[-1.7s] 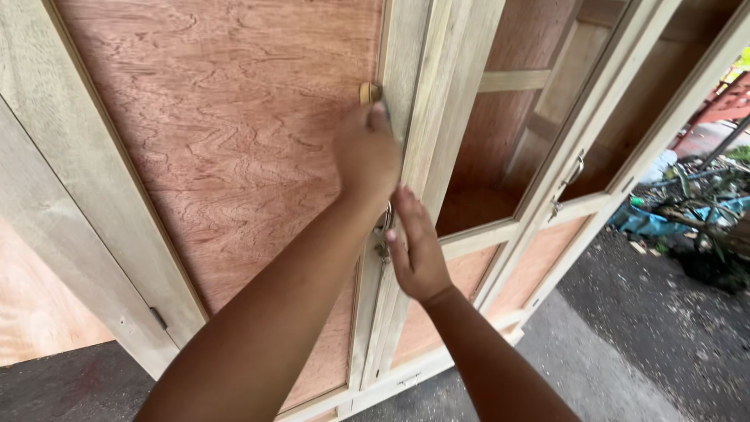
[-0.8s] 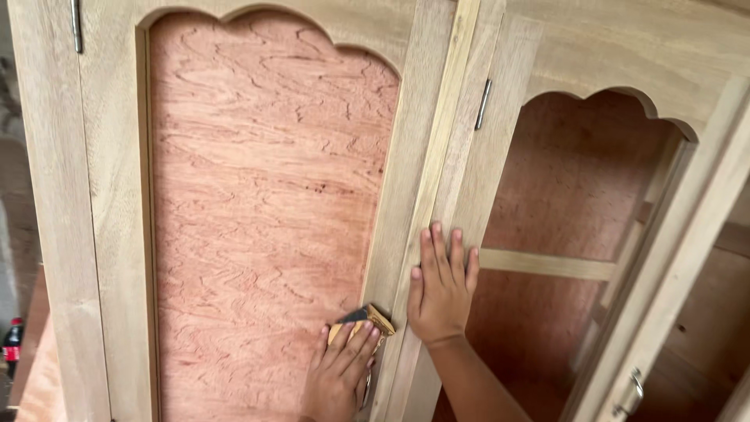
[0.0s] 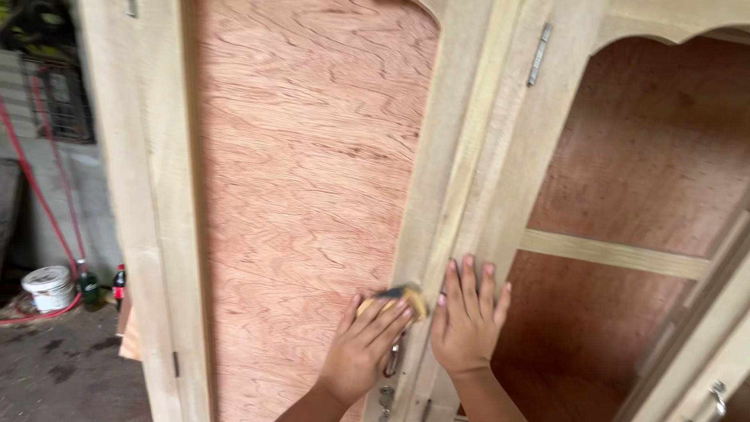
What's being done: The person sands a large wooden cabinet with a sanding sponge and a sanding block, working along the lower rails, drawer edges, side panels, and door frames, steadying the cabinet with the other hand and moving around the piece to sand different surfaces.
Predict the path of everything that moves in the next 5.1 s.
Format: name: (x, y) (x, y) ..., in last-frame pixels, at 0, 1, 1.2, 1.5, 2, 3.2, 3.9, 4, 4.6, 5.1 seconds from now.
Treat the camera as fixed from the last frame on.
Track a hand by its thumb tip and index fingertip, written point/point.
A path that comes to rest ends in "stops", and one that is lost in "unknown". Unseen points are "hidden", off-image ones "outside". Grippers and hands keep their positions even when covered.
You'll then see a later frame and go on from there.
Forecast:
yellow and dark gray sanding sponge: (394, 302) (208, 266) (232, 291) (268, 65) (240, 373) (245, 130) (273, 305) (273, 366) (237, 351) (241, 200)
left hand: (393, 328)/(414, 298) (199, 321)/(212, 288) (222, 315)/(246, 286) (244, 110)/(268, 75) (213, 378)/(232, 377) (208, 163)/(185, 108) (214, 225)/(200, 179) (214, 243)/(201, 199) (218, 270)/(215, 234) (191, 228)/(213, 213)
right hand: (444, 298)/(452, 264) (307, 304)/(343, 265) (272, 309)/(300, 269) (295, 301)/(322, 265) (249, 378)/(259, 344) (239, 171)/(248, 130) (260, 332)/(283, 307) (265, 385)/(287, 363) (228, 361)/(242, 325) (235, 240)/(229, 193)

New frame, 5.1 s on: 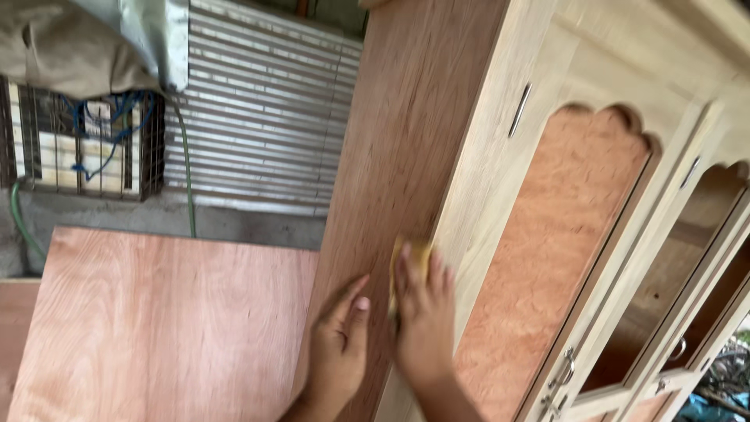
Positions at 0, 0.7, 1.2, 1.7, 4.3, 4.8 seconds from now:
yellow and dark gray sanding sponge: (409, 267) (459, 107) (459, 255) (414, 221) hidden hidden
left hand: (363, 304)/(364, 281) (445, 112)/(451, 118) (440, 258)/(438, 261) (404, 202)/(409, 180) unknown
right hand: (402, 307)/(399, 262) (436, 162)/(457, 90) (442, 304)/(453, 256) (446, 208)/(460, 216) (499, 114)/(536, 40) (498, 330)/(529, 311)

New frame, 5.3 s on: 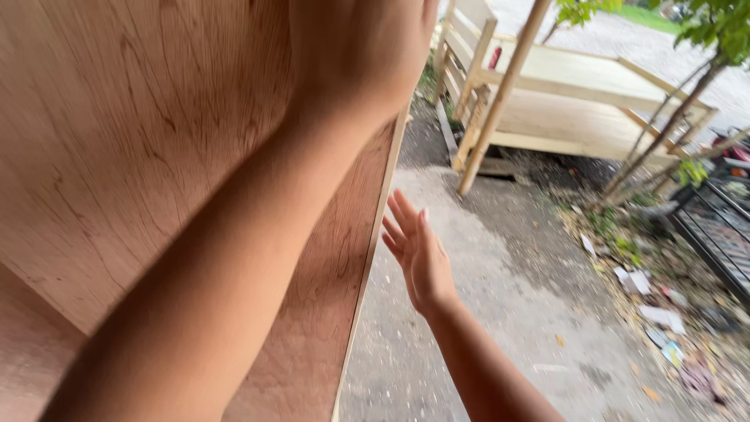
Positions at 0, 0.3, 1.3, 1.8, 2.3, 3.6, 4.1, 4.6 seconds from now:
yellow and dark gray sanding sponge: hidden (376, 155) (3, 167) outside outside hidden hidden hidden
left hand: outside/(405, 15) (373, 167)/(385, 119) (34, 191)/(42, 183) outside outside unknown
right hand: (423, 213)/(396, 195) (419, 201)/(400, 184) (275, 231)/(279, 177) (9, 63)/outside outside outside outside outside

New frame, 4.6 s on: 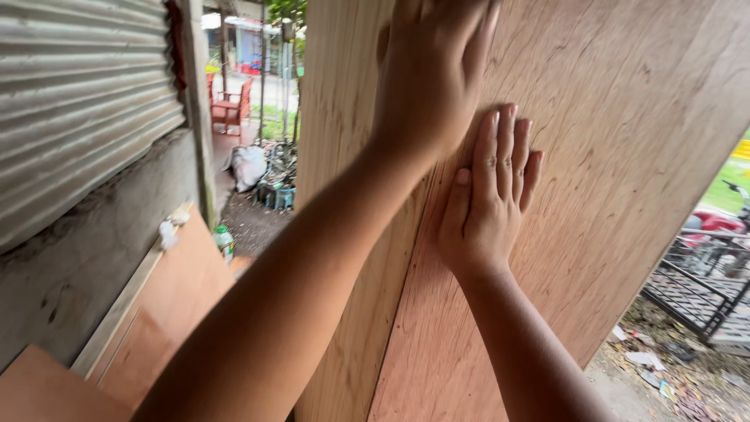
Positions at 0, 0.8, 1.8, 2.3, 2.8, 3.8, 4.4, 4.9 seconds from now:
yellow and dark gray sanding sponge: outside (401, 192) (348, 315) (337, 361) (339, 302) (328, 344) (337, 357) (333, 385)
left hand: (493, 8)/outside (408, 227)/(397, 190) (357, 317)/(357, 318) (347, 364)/(344, 347) (352, 318)/(343, 305) (342, 361)/(337, 348) (351, 385)/(347, 371) (344, 394)/(342, 385)
right hand: (470, 172)/(497, 117) (445, 200)/(473, 152) (438, 194)/(460, 145) (415, 230)/(432, 180) (385, 297)/(398, 251) (371, 373)/(380, 327) outside/(374, 389) outside/(367, 387)

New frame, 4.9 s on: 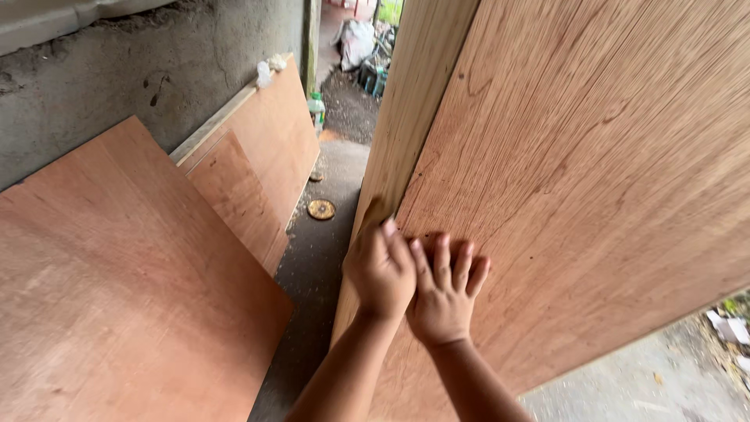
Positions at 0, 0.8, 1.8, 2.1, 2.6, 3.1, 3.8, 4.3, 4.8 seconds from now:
yellow and dark gray sanding sponge: (377, 213) (337, 310) (340, 289) (328, 343) (326, 338) (325, 421) (325, 421) (320, 411) (318, 413)
left hand: (387, 225)/(387, 219) (346, 315)/(344, 311) (344, 308)/(344, 295) (330, 353)/(333, 361) (330, 350)/(335, 351) (314, 383)/(322, 384) (317, 387)/(324, 396) (310, 375)/(318, 379) (308, 381)/(314, 386)
right hand: (409, 278)/(416, 242) (390, 270)/(405, 237) (378, 324)/(386, 301) (376, 333)/(385, 310) (368, 351)/(382, 330) (359, 391)/(370, 366) (359, 400)/(370, 376) (354, 420)/(359, 391) outside/(357, 400)

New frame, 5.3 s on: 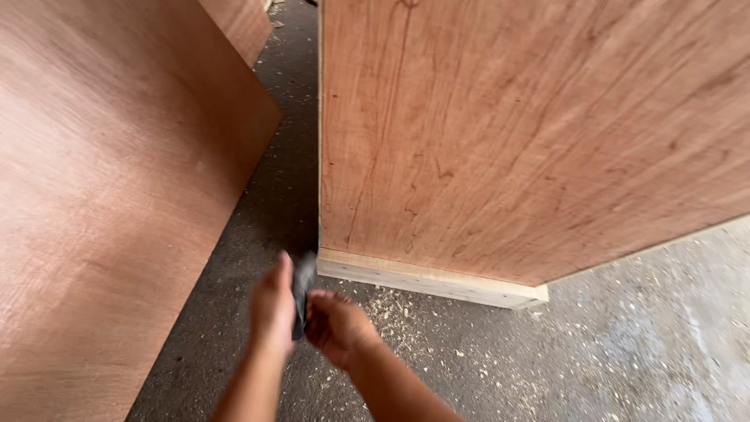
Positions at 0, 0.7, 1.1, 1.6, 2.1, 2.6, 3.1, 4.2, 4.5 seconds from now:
yellow and dark gray sanding sponge: (302, 291) (302, 253) (303, 256) (313, 274) (307, 261) (315, 275) (301, 264) (302, 268) (263, 259)
left hand: (283, 255)/(301, 276) (309, 249)/(313, 260) (304, 252)/(320, 254) (300, 268)/(318, 263) (300, 257)/(317, 257) (300, 262)/(315, 258) (302, 268)/(313, 267) (302, 263)/(319, 262) (264, 261)/(275, 260)
right hand: (316, 289)/(313, 295) (372, 256)/(375, 262) (351, 267)/(365, 274) (353, 270)/(373, 279) (352, 270)/(370, 278) (353, 270)/(375, 279) (353, 271)/(374, 281) (354, 270)/(370, 273) (355, 264)/(372, 273)

